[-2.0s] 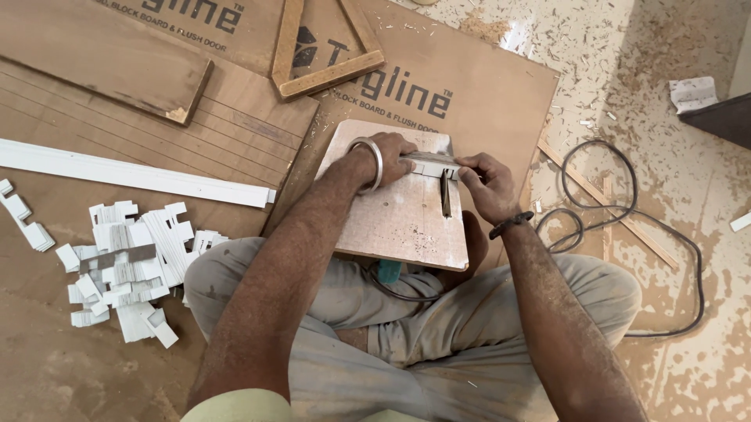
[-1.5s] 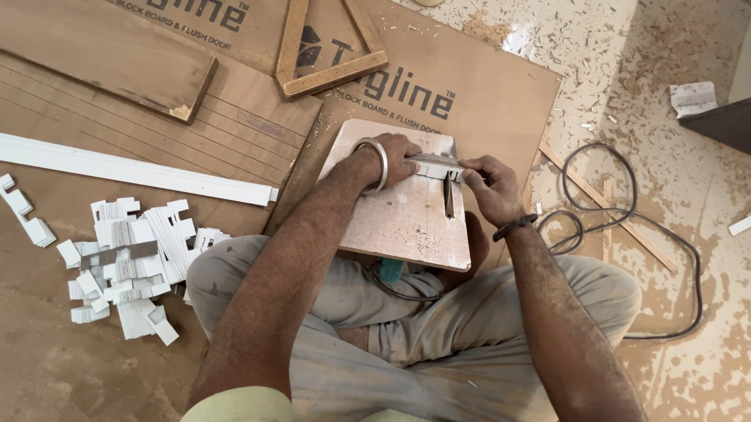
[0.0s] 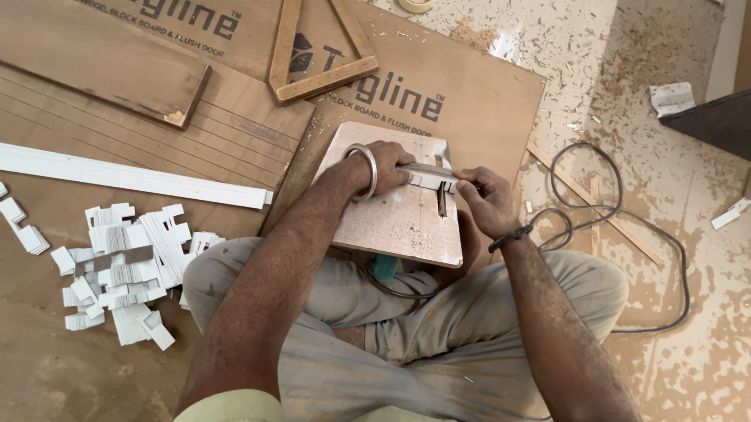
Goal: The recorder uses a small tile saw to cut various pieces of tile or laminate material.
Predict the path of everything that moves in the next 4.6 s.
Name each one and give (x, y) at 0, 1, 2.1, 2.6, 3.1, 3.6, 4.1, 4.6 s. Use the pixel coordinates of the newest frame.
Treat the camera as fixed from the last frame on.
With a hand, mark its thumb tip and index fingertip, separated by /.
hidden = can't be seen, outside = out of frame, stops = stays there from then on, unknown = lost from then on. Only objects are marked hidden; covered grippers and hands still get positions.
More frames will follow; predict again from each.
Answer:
left hand: (411, 179)/(412, 172) (411, 184)/(413, 166) (408, 181)/(409, 161) (407, 177)/(409, 156) (415, 180)/(417, 159) stops

